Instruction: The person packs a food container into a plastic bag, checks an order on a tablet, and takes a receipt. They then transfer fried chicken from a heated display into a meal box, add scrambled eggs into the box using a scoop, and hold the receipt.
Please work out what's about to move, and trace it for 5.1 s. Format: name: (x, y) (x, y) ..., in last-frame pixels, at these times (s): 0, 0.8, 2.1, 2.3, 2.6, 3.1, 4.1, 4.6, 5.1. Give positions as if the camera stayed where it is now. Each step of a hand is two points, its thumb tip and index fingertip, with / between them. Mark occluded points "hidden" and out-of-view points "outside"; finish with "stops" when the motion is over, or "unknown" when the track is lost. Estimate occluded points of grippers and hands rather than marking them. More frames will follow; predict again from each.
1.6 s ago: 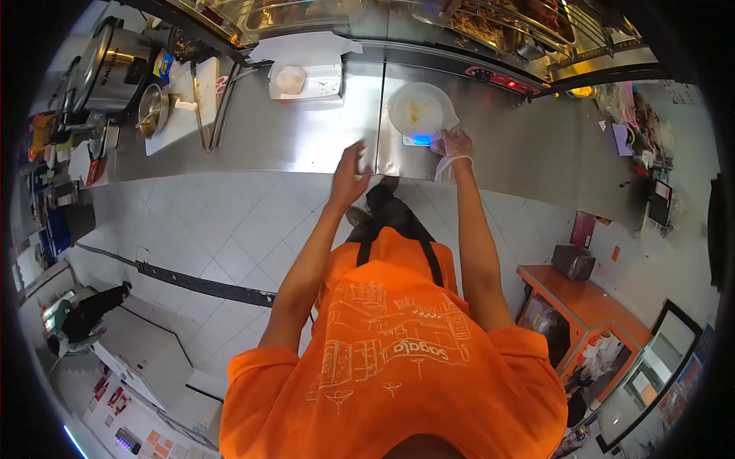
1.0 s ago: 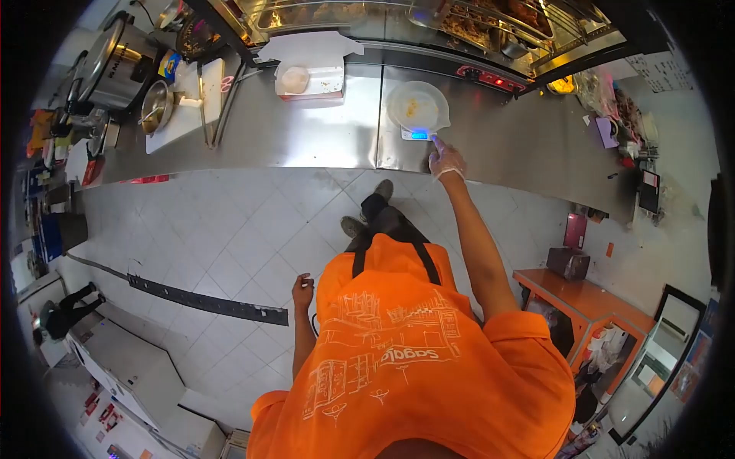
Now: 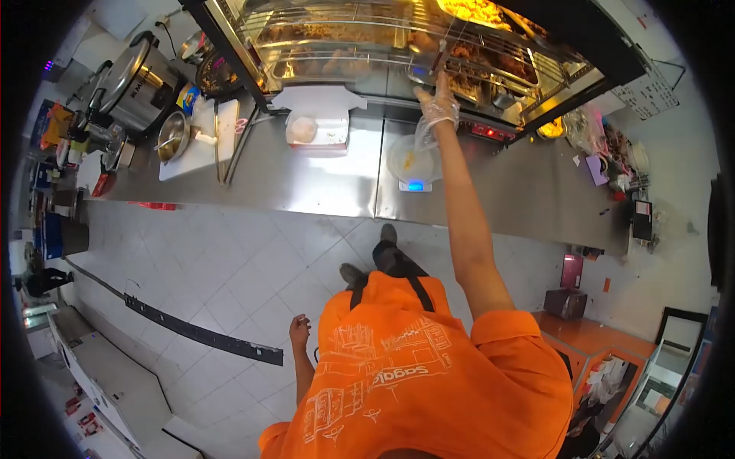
handful of fried chicken pieces: hidden hidden hidden (501, 31) (429, 111) (413, 159) stops
left hand: (306, 316)/(305, 311) (328, 272)/(326, 268) (340, 305)/(343, 307) (326, 304)/(325, 300) (316, 300)/(315, 297) (315, 316)/(314, 313) (337, 287)/(336, 283) (325, 287)/(325, 284) (280, 250)/(280, 248)
right hand: (418, 88)/(445, 72) (469, 15)/(467, 11) outside (502, 15)/(500, 13) (433, 119)/(434, 114) (430, 122)/(429, 119) (489, 27)/(490, 5) (491, 32)/(496, 23) (495, 29)/(502, 19)

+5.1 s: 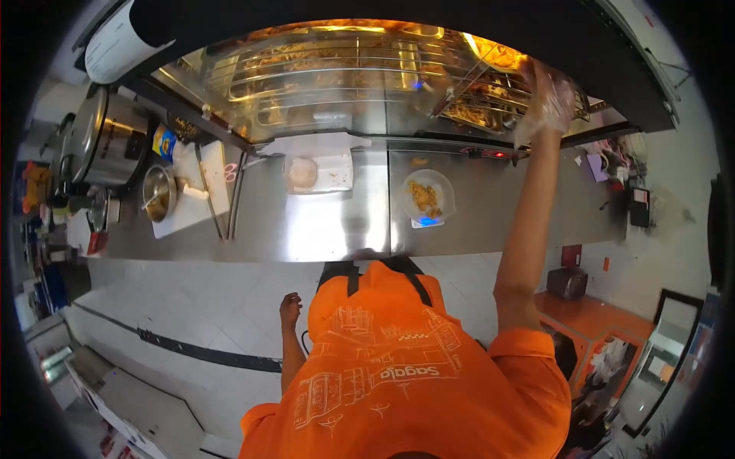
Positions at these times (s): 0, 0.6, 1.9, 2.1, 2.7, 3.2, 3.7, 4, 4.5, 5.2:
translucent plastic bowl: (428, 195) (428, 195) (335, 169) (339, 172) (430, 205) stops
handful of fried chicken pieces: (425, 197) (425, 197) (326, 170) stops
single fried chicken piece: (419, 162) (419, 162) (419, 162) (419, 162) (419, 162) (421, 159) (533, 86) hidden hidden hidden
left hand: (298, 294)/(297, 290) (305, 289)/(305, 284) (276, 281)/(278, 278) (279, 283)/(281, 281) (282, 278)/(284, 274) (311, 284)/(310, 281) (344, 321)/(343, 319) (322, 291)/(323, 288) (304, 265)/(306, 269) (352, 195)/(311, 158)
right hand: (526, 68)/(535, 55) (465, 180)/(468, 175) (321, 169)/(349, 155) (330, 176)/(354, 158) (450, 216)/(454, 215) (411, 152)/(418, 148) (553, 107)/(544, 97) (454, 107)/(468, 99) (504, 113)/(514, 114) (323, 169)/(326, 145)

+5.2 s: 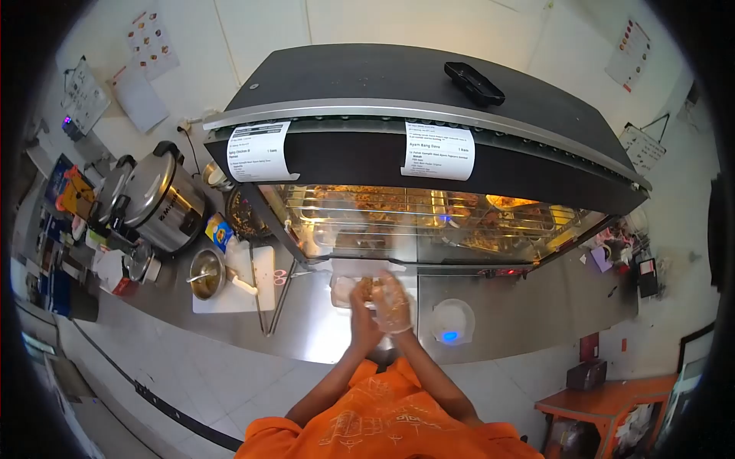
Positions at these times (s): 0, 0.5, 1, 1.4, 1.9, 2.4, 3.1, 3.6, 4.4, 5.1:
white paper meal box: (350, 287) (350, 287) (350, 287) (359, 290) (379, 300) (533, 322) (562, 295) stops
handful of fried chicken pieces: (371, 289) (371, 289) (371, 289) (370, 289) (388, 303) (537, 327) (561, 297) stops
printed paper receipt: (438, 150) (438, 150) (311, 335) (309, 335) (366, 335) (536, 311) (608, 252) (558, 245) (579, 238) (606, 274)
black scoop: hidden hidden hidden hidden hidden hidden (559, 225) (568, 211) (574, 229) (571, 222)
left hand: (394, 308)/(367, 278) (255, 265)/(239, 250) (317, 334)/(327, 324) (304, 332)/(310, 319) (330, 323)/(333, 304) (485, 322)/(485, 308) (585, 255)/(580, 251) (545, 237)/(544, 238) (564, 234)/(561, 234) (583, 282)/(576, 276)
right hand: (376, 287)/(379, 269) (423, 258)/(423, 238) (333, 339)/(334, 327) (381, 284)/(386, 281) (419, 297)/(414, 291) (556, 330)/(550, 326) (554, 231)/(555, 229) (562, 220)/(565, 212) (562, 232)/(563, 237) (566, 232)/(566, 223)

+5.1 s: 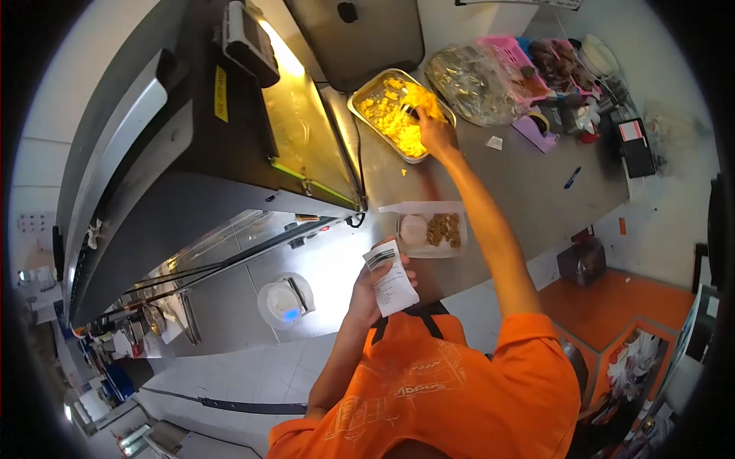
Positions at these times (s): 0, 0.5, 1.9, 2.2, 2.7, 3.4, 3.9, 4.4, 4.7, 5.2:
printed paper receipt: (390, 278) (397, 210) (395, 197) (381, 305) (366, 312) (430, 211) (458, 181) (466, 186) (466, 197) (446, 222)
black scoop: (411, 111) (397, 128) (437, 135) (468, 221) (453, 244) (421, 125) stops
portion of scrambled eggs: hidden hidden (432, 141) (459, 224) (449, 249) stops
left hand: (389, 260)/(394, 237) (384, 188)/(397, 181) (391, 182)/(401, 168) (375, 298)/(394, 280) (358, 301)/(382, 281) (392, 186)/(411, 155) (410, 165)/(431, 133) (423, 169)/(443, 140) (421, 179)/(454, 151) (401, 199)/(442, 165)
right hand: (423, 124)/(420, 108) (411, 134)/(405, 122) (448, 138)/(455, 145) (480, 228)/(470, 230) (460, 258)/(461, 239) (481, 108)/(479, 107) (475, 95)/(475, 92) (472, 99)/(471, 95) (484, 89)/(485, 87) (510, 80)/(511, 76)

